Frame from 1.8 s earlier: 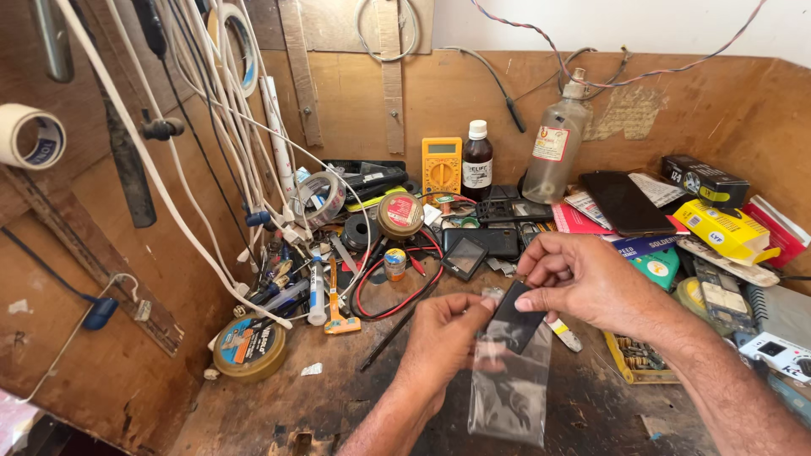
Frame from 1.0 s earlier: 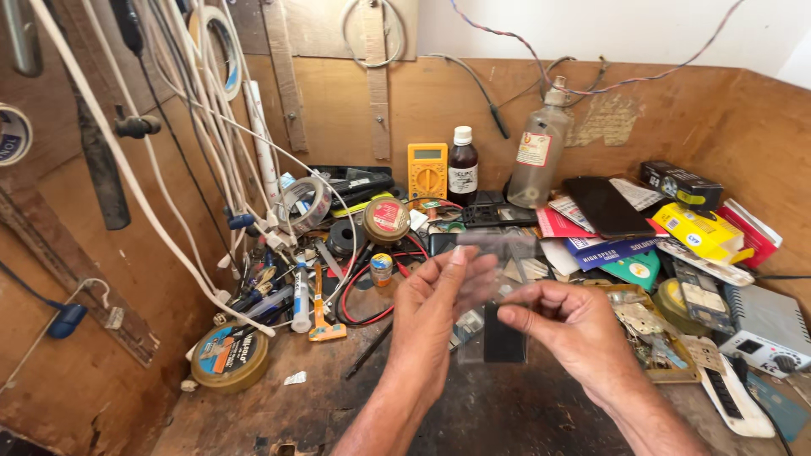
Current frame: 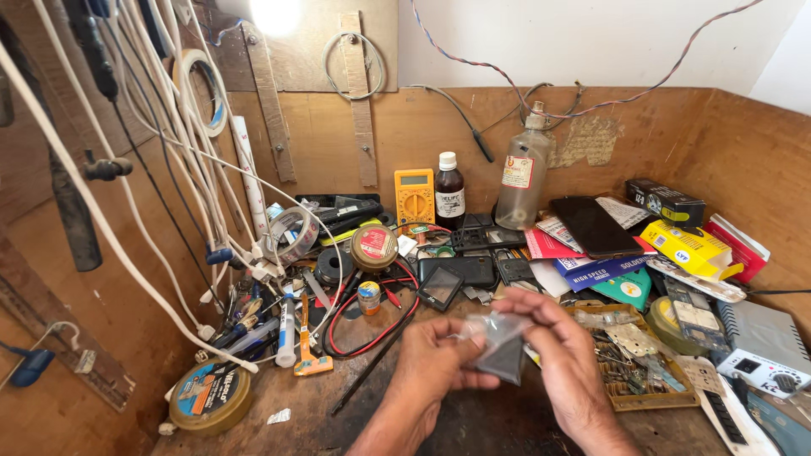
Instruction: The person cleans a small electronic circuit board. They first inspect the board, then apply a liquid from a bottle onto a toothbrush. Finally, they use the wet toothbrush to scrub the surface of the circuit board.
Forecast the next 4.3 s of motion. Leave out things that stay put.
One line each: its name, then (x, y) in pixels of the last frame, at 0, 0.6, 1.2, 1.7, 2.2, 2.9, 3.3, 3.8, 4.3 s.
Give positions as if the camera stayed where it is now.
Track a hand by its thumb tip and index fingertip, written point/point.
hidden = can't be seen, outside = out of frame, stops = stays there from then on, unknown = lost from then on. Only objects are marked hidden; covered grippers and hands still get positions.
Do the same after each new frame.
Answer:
clear plastic bag: (497, 345) (477, 237) (469, 219) stops
small black display panel: (503, 358) (478, 241) (469, 237) stops
phone circuit board with screen and keypad: (456, 355) (456, 355) (456, 355) (463, 344) (445, 312) (451, 317) (445, 330) (441, 319) (438, 302)
left hand: (482, 335)/(483, 332) (463, 239)/(452, 232) (449, 243)/(441, 228) (467, 362)/(448, 321) (450, 333)/(432, 295) (465, 341)/(441, 307) (466, 348)/(442, 315) (452, 329)/(427, 295) (449, 319)/(415, 286)
right hand: (529, 326)/(510, 300) (526, 311)/(532, 296) (526, 308)/(529, 305) (517, 311)/(524, 312) (514, 312)/(522, 315) (443, 231)/(452, 243) (441, 242)/(439, 246) (502, 252)/(502, 256) (472, 284)/(473, 290)

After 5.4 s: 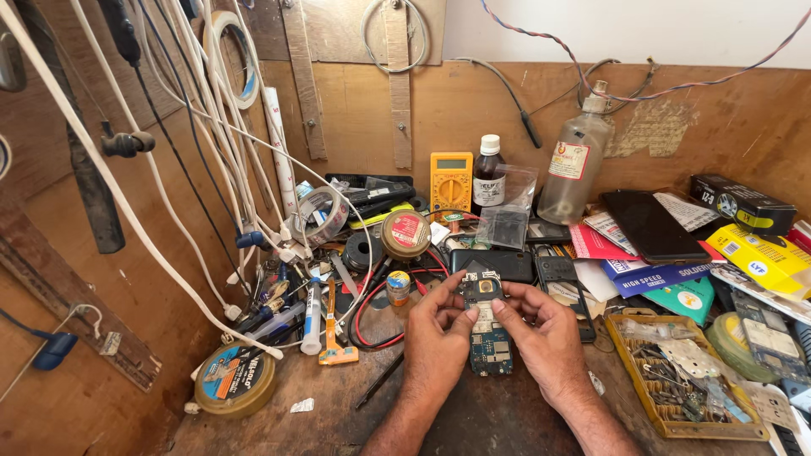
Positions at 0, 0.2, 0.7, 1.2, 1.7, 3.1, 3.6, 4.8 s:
phone circuit board with screen and keypad: (485, 323) (486, 322) (496, 314) (486, 292) (496, 296) stops
left hand: (474, 312)/(464, 274) (475, 308)/(460, 278) (502, 350)/(512, 378) (456, 425)/(476, 446) (457, 397)/(481, 409) (456, 257)/(472, 248) (464, 270)/(470, 278) (482, 276)/(476, 260)
right hand: (496, 304)/(495, 289) (498, 306)/(497, 291) (510, 297)/(511, 284) (503, 278)/(508, 264) (511, 282)/(512, 270) (512, 279)/(513, 263) (514, 279)/(514, 267) (504, 294)/(507, 279)

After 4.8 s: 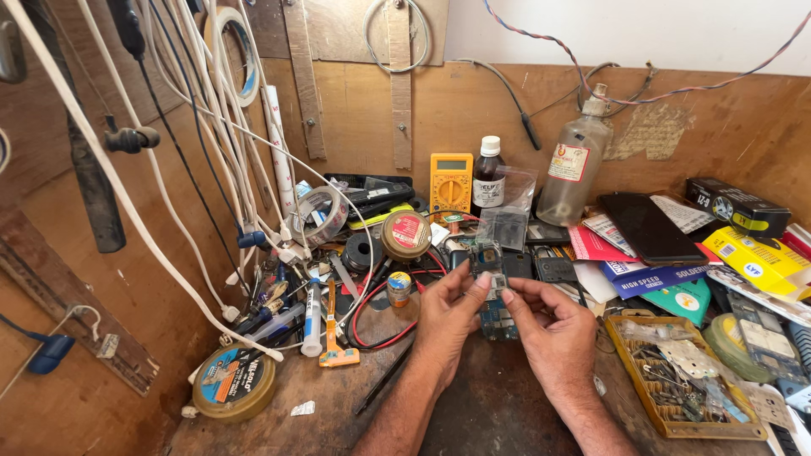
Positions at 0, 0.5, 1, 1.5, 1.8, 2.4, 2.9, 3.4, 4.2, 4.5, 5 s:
phone circuit board with screen and keypad: (494, 298) (494, 298) (467, 291) (468, 291) (467, 291) (469, 291) (488, 289) (497, 299) (498, 294) (493, 293) (485, 284)
small thin metal blade: hidden hidden hidden hidden hidden hidden hidden hidden hidden (695, 319) (521, 305)
left hand: (484, 279)/(478, 263) (486, 279)/(494, 274) (439, 267)/(471, 259) (441, 266)/(476, 260) (441, 268)/(475, 262) (442, 267)/(478, 262) (491, 298)/(491, 271) (502, 307)/(498, 273) (494, 306)/(493, 268) (490, 300)/(484, 264) (483, 293)/(472, 253)
right hand: (507, 298)/(509, 282) (502, 295)/(498, 281) (512, 293)/(508, 289) (497, 302)/(493, 290) (496, 304)/(493, 292) (500, 298)/(494, 294) (567, 351)/(584, 350) (625, 342)/(629, 337) (716, 377)/(721, 376) (688, 337)/(689, 313) (529, 316)/(525, 309)

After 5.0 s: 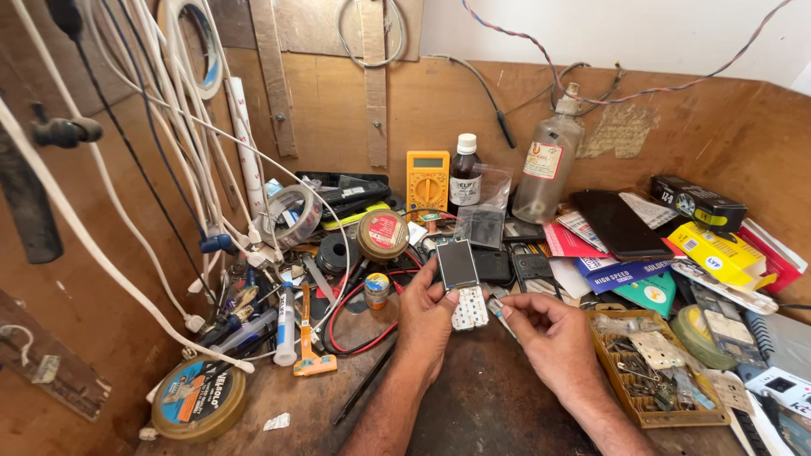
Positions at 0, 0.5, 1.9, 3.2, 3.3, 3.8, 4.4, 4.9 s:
phone circuit board with screen and keypad: (463, 284) (462, 284) (478, 289) (480, 288) (485, 294) (475, 292) (461, 283) (465, 288)
small thin metal blade: (498, 304) (493, 309) (523, 293) (526, 294) (526, 293) (527, 294) (522, 299) (492, 307)
left hand: (460, 293)/(448, 253) (460, 290)/(444, 251) (497, 293)/(491, 290) (486, 283)/(483, 290) (496, 288)/(488, 296) (483, 280)/(482, 284) (462, 285)/(449, 263) (460, 288)/(456, 265)
right hand: (506, 314)/(502, 308) (502, 321)/(500, 311) (526, 312)/(523, 309) (534, 311)/(530, 307) (533, 310)/(529, 308) (537, 310)/(534, 306) (530, 309)/(525, 307) (502, 317)/(498, 310)

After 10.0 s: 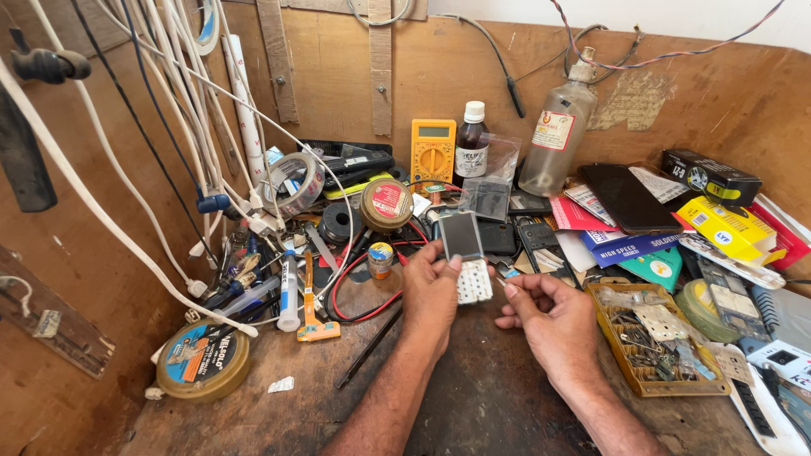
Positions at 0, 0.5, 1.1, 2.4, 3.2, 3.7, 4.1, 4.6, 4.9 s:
phone circuit board with screen and keypad: (465, 257) (468, 254) (473, 259) (479, 263) stops
small thin metal blade: (503, 281) (497, 264) (500, 272) (501, 273) (497, 274) (505, 275) (505, 278) stops
left hand: (461, 258)/(463, 241) (468, 262)/(459, 241) (473, 269)/(442, 216) (477, 274)/(452, 217) (478, 274)/(452, 216) (478, 275)/(450, 221) (477, 274)/(451, 224) stops
right hand: (510, 291)/(506, 284) (505, 271)/(499, 262) (507, 278)/(501, 272) (507, 280)/(502, 276) (504, 285)/(502, 277) (512, 283)/(507, 278) stops

